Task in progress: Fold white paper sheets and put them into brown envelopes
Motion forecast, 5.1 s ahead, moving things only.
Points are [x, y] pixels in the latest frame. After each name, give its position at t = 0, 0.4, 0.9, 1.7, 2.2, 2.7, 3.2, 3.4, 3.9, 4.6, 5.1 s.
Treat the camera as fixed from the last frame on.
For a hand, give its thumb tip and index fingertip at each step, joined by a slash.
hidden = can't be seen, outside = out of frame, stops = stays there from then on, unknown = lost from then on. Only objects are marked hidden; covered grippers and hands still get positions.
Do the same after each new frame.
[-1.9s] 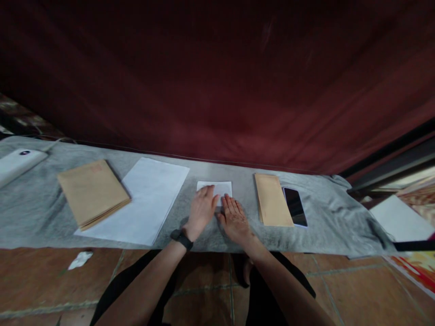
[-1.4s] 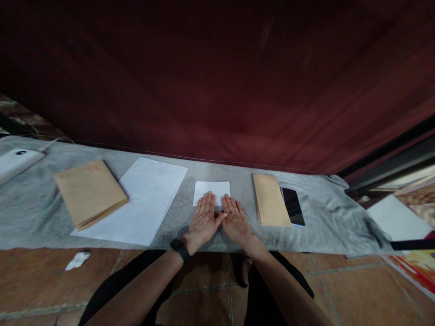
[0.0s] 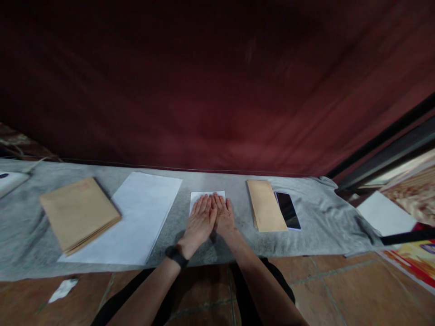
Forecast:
folded white paper: [207, 204] [207, 204] [208, 204] [209, 203] [217, 192] [211, 205] [211, 214] stops
left hand: [214, 212]/[211, 200] [218, 205]/[212, 195] [206, 206]/[200, 194] [205, 206]/[197, 194] [213, 202]/[207, 190] [206, 204]/[208, 202] [198, 212]/[195, 208] [198, 211]/[194, 205] [201, 210]/[198, 204] [210, 231]/[199, 211] [213, 223]/[212, 207]
right hand: [211, 212]/[211, 198] [214, 209]/[213, 196] [217, 204]/[220, 194] [225, 204]/[226, 199] [230, 196]/[227, 194] [227, 200]/[229, 190] [228, 206]/[229, 194] [228, 205]/[228, 193] [204, 236]/[204, 219] [218, 229]/[218, 212] [223, 223]/[223, 211]

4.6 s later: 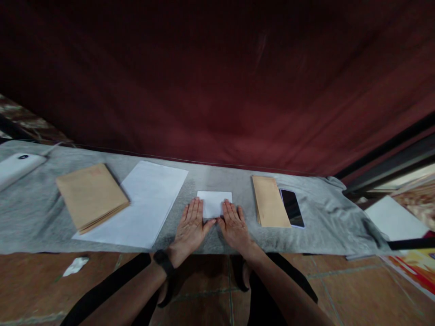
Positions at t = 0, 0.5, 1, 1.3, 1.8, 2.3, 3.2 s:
left hand: [214, 221]/[204, 202] [218, 214]/[217, 199] [212, 212]/[215, 197] [211, 208]/[212, 195] [209, 207]/[205, 193] stops
right hand: [221, 220]/[222, 204] [227, 215]/[227, 203] [214, 208]/[214, 196] [215, 207]/[216, 196] [224, 207]/[227, 194] [232, 207]/[234, 195] [220, 213]/[221, 199]

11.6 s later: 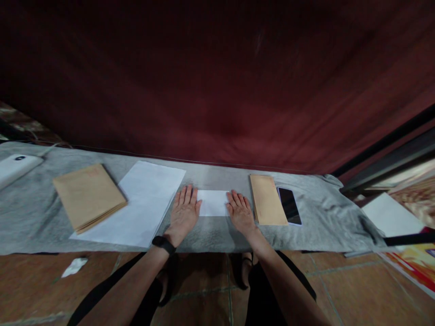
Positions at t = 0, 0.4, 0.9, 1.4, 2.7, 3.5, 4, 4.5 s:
left hand: [200, 202]/[196, 189] [227, 225]/[231, 212] [227, 216]/[230, 205] [226, 209]/[229, 198] [213, 205]/[210, 191] [212, 206]/[209, 192] [199, 202]/[198, 191] unknown
right hand: [229, 205]/[228, 194] [231, 206]/[229, 195] [233, 205]/[230, 195] [232, 207]/[228, 197] [224, 209]/[225, 196] [219, 206]/[222, 193] [225, 204]/[228, 192] [225, 203]/[228, 192]

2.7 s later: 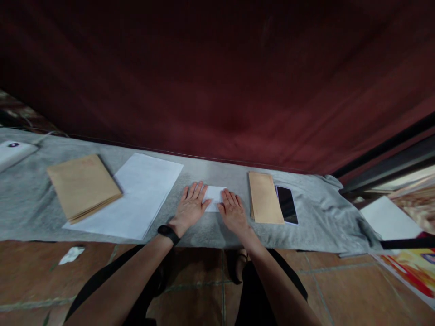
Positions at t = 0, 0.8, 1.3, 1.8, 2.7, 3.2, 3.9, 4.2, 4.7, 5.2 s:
left hand: [209, 201]/[206, 187] [208, 202]/[205, 188] [195, 198]/[194, 186] unknown
right hand: [220, 205]/[222, 192] [215, 202]/[219, 189] [221, 200]/[225, 188] [222, 199]/[225, 188] [223, 192]/[223, 188] [226, 202]/[225, 203] [225, 208]/[225, 209] [225, 207]/[225, 209] [219, 199]/[217, 192] [212, 202]/[215, 190]

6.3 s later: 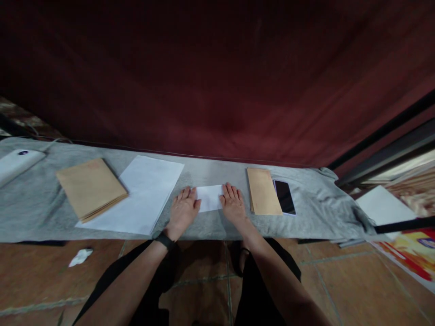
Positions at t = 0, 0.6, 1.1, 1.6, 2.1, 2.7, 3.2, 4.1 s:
right hand: [222, 197]/[223, 186] [223, 197]/[225, 187] [225, 196]/[227, 185] [219, 209]/[215, 199] [224, 198]/[222, 188] [220, 196]/[218, 185] [214, 199]/[215, 187] [225, 195]/[225, 191]

